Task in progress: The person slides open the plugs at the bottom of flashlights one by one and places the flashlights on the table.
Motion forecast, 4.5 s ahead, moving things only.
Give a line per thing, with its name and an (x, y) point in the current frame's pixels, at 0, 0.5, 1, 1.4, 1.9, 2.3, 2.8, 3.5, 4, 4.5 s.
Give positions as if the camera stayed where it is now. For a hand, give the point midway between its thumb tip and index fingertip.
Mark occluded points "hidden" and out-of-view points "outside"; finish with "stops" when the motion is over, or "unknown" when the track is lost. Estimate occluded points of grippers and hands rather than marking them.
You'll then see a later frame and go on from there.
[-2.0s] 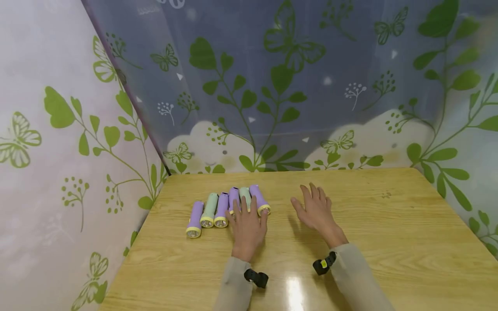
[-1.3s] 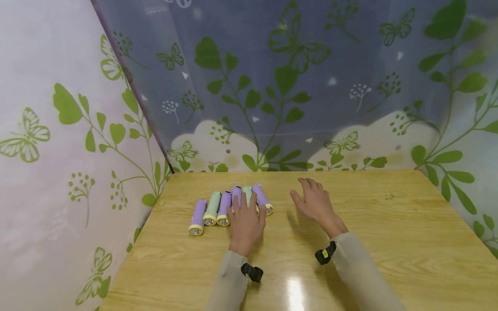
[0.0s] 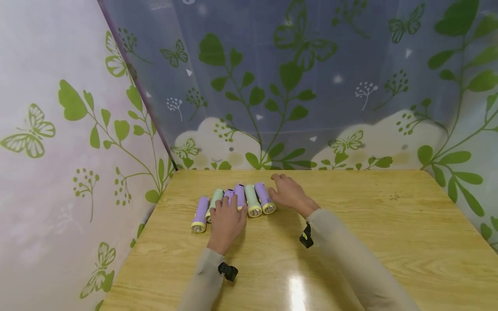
purple flashlight with yellow rim: (265, 198) (265, 198) (264, 198) (263, 197) (264, 197) (265, 196) (270, 192) (277, 186) (274, 184) (272, 187)
left hand: (242, 199) (237, 204) (234, 208) (235, 210) (237, 210) (237, 208) (238, 201) (251, 186) (260, 177) (264, 172)
right hand: (270, 181) (266, 184) (264, 191) (262, 194) (265, 196) (266, 196) (269, 193) (276, 188) (273, 186) (271, 189)

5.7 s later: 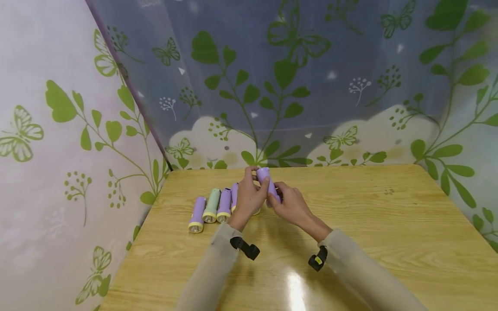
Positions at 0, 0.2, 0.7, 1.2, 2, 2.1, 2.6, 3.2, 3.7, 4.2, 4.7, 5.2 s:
purple flashlight with yellow rim: (269, 186) (269, 186) (266, 187) (267, 185) (267, 184) (268, 184) (268, 184) (271, 187) (274, 188) (279, 191) (291, 193) (304, 195)
left hand: (264, 173) (264, 172) (262, 173) (263, 171) (264, 170) (265, 170) (264, 170) (266, 173) (268, 175) (273, 178) (284, 178) (296, 184)
right hand: (268, 188) (268, 189) (266, 190) (267, 189) (268, 188) (268, 188) (268, 188) (270, 190) (272, 191) (276, 194) (289, 197) (300, 199)

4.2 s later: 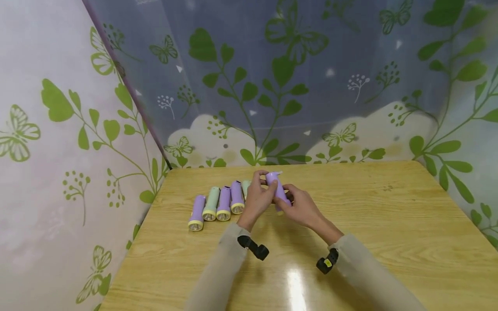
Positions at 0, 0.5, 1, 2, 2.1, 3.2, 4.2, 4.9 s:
purple flashlight with yellow rim: (279, 189) (290, 190) (303, 192) (310, 194) (311, 195) stops
left hand: (272, 176) (283, 176) (295, 182) (302, 187) (303, 187) (302, 190) (301, 190) (279, 177)
right hand: (275, 192) (288, 194) (300, 196) (305, 200) (305, 199) (310, 199) (314, 193) (298, 177)

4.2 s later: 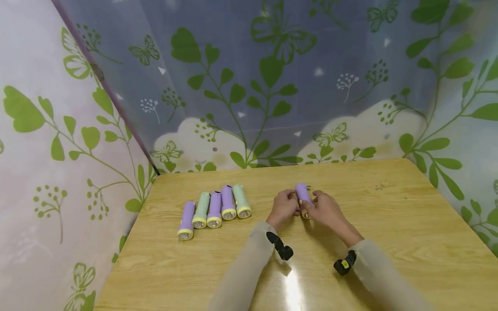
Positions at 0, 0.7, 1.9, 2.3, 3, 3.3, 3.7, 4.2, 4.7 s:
mint green flashlight with yellow rim: (241, 201) (241, 201) (241, 201) (240, 201) (242, 200) (244, 200) (248, 199) (253, 195) (259, 191)
left hand: (294, 191) (270, 179) (215, 191) (210, 196) (212, 194) (213, 193) (218, 191) (224, 189) (236, 183)
right hand: (306, 194) (290, 180) (245, 193) (241, 197) (243, 201) (247, 201) (252, 200) (257, 197) (261, 193)

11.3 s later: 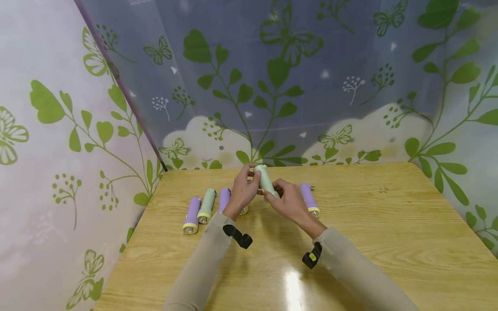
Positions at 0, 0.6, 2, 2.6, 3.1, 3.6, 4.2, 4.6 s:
mint green flashlight with yellow rim: (266, 182) (266, 183) (272, 187) (278, 191) (284, 196) (285, 199) stops
left hand: (260, 168) (260, 168) (264, 173) (274, 178) (278, 182) (281, 187) (284, 191) (284, 192)
right hand: (266, 190) (266, 190) (272, 192) (277, 195) (280, 204) (283, 208) stops

